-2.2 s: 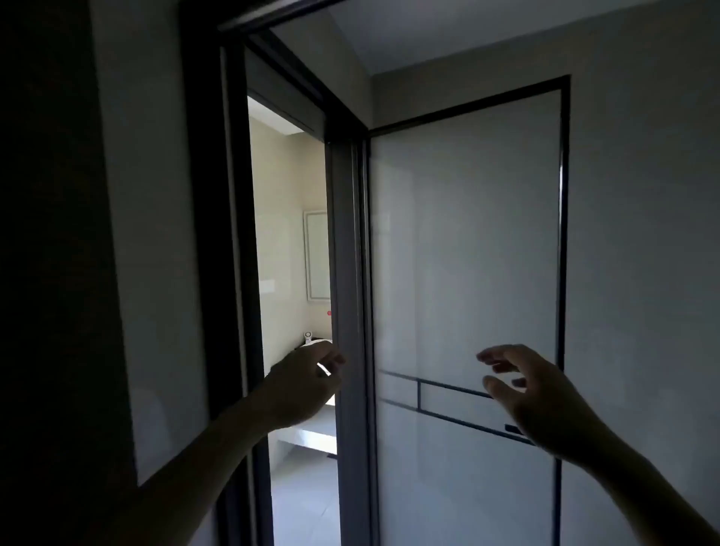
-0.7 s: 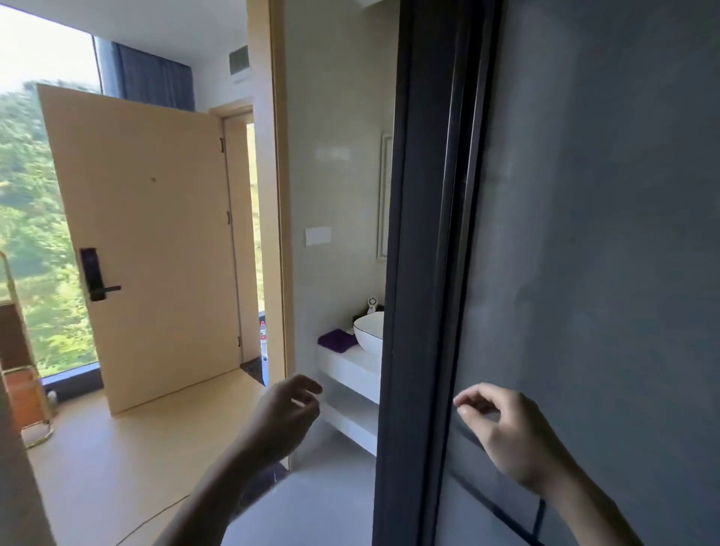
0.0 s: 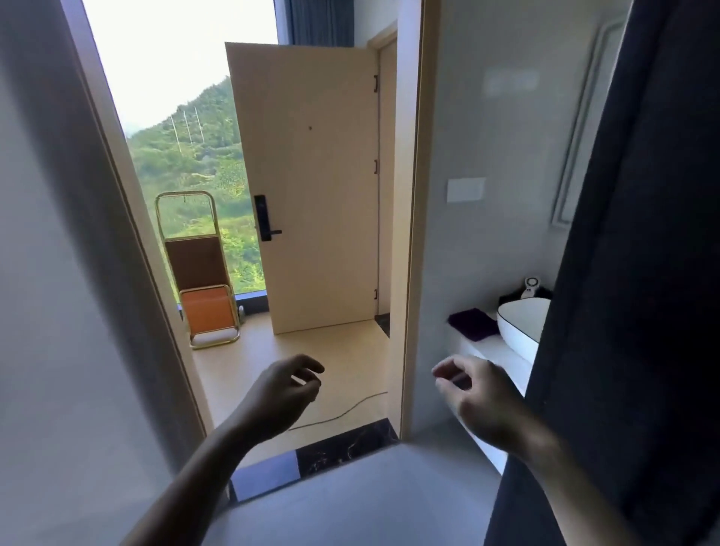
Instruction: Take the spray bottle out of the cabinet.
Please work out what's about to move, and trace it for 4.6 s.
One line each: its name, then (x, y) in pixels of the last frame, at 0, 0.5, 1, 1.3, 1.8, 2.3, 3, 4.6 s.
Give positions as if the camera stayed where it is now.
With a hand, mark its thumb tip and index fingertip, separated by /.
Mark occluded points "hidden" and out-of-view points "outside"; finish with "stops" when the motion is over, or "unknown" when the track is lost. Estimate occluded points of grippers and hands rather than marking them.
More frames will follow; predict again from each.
white spray bottle with green trigger: hidden hidden (530, 440) (530, 440) hidden hidden hidden (522, 470)
left hand: (317, 383)/(324, 371) (328, 279)/(333, 275) (396, 268)/(402, 266) (428, 251)/(434, 249) (463, 281)/(471, 279) (464, 322)/(469, 324) (472, 404)/(477, 411) (513, 477)/(524, 460)
right hand: (438, 378)/(431, 377) (405, 293)/(404, 297) (447, 276)/(445, 279) (488, 259)/(485, 262) (530, 307)/(528, 309) (515, 354)/(512, 353) (506, 447)/(511, 450) (496, 470)/(506, 477)

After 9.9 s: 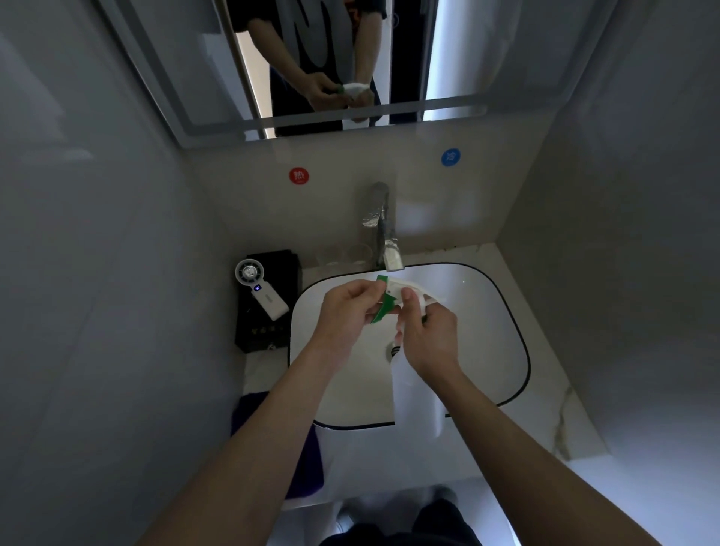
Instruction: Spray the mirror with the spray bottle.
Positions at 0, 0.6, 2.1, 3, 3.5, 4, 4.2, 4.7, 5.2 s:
white spray bottle with green trigger: (415, 371) (434, 367) (443, 367) (451, 291) (475, 271) (560, 241) (554, 255) (613, 237) (621, 254)
left hand: (379, 286)/(392, 295) (398, 281)/(410, 290) (462, 395)/(438, 343) (463, 315)/(443, 278) (503, 310)/(463, 248) (582, 280)/(543, 215) (571, 298)/(557, 231) (633, 282)/(612, 201) (640, 292)/(622, 225)
right hand: (411, 287)/(397, 325) (425, 285)/(414, 316) (425, 285)/(427, 310) (431, 170)/(424, 205) (488, 136)/(464, 177) (642, 38)/(561, 127) (598, 85)/(546, 160) (677, 72)/(630, 119) (682, 101)/(642, 155)

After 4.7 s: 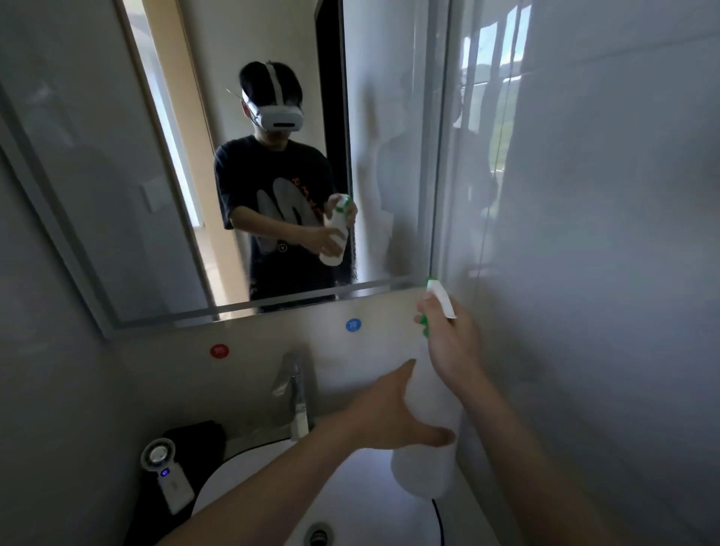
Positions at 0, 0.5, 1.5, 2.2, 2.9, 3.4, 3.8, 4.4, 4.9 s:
white spray bottle with green trigger: (432, 401) (451, 412) (440, 341) (446, 287) (456, 227) (481, 110) (470, 131) (476, 44) outside
left hand: (453, 439)/(435, 369) (473, 446)/(457, 385) (463, 374)/(443, 322) (471, 321)/(444, 273) (482, 259)/(463, 216) (514, 147)/(483, 103) (499, 162)/(474, 118) (509, 69)/(483, 27) outside
right hand: (429, 292)/(423, 315) (451, 302)/(444, 335) (450, 233)/(433, 262) (457, 163)/(440, 212) (466, 80)/(448, 133) outside outside/(468, 2) outside outside

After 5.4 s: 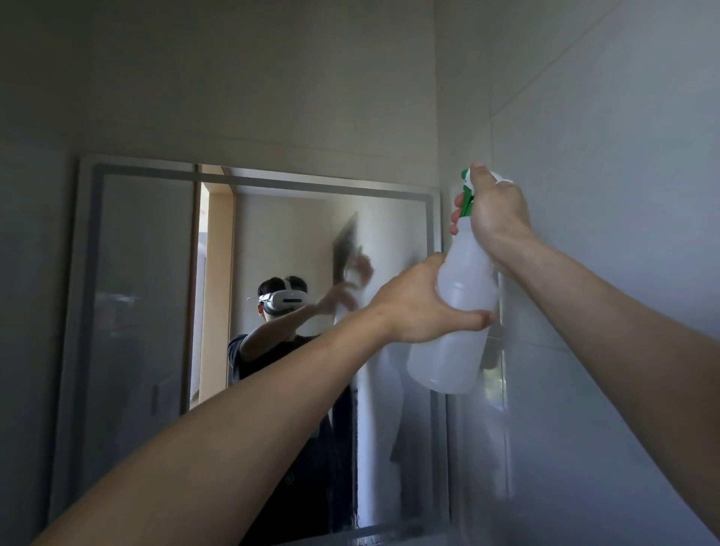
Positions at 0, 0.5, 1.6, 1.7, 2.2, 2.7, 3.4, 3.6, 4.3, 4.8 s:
white spray bottle with green trigger: (462, 288) (392, 296) (343, 387) (340, 392) (339, 454) (339, 508) outside outside outside outside
left hand: (492, 318)/(459, 279) (421, 322)/(393, 285) (369, 424)/(348, 370) (366, 433)/(347, 375) (362, 501)/(351, 430) outside/(358, 483) outside outside outside outside
right hand: (473, 161)/(457, 195) (389, 167)/(381, 198) (350, 259)/(342, 299) (348, 266)/(337, 299) (336, 320)/(332, 357) (339, 368)/(327, 404) (336, 450)/(319, 482) (335, 477)/(315, 507) outside outside

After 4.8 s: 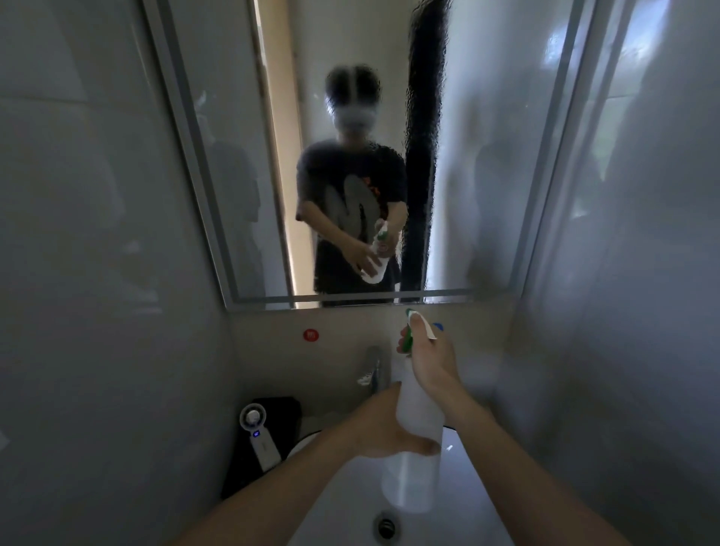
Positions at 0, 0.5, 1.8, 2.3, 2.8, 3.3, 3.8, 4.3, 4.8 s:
white spray bottle with green trigger: (417, 414) (368, 410) (311, 420) (286, 420) (279, 379) (280, 357) (274, 349) (271, 308) (276, 312)
left hand: (439, 448)/(433, 399) (390, 439)/(384, 398) (334, 444)/(320, 399) (314, 444)/(294, 399) (303, 399)/(278, 370) (304, 377)/(281, 348) (302, 368)/(278, 336) (301, 325)/(271, 294) (305, 328)/(273, 299)
right hand: (417, 313)/(402, 341) (350, 320)/(350, 346) (288, 337)/(291, 353) (266, 341)/(268, 358) (257, 291)/(261, 312) (260, 260)/(261, 285) (247, 240)/(258, 278) (254, 191)/(247, 227) (255, 202)/(252, 234)

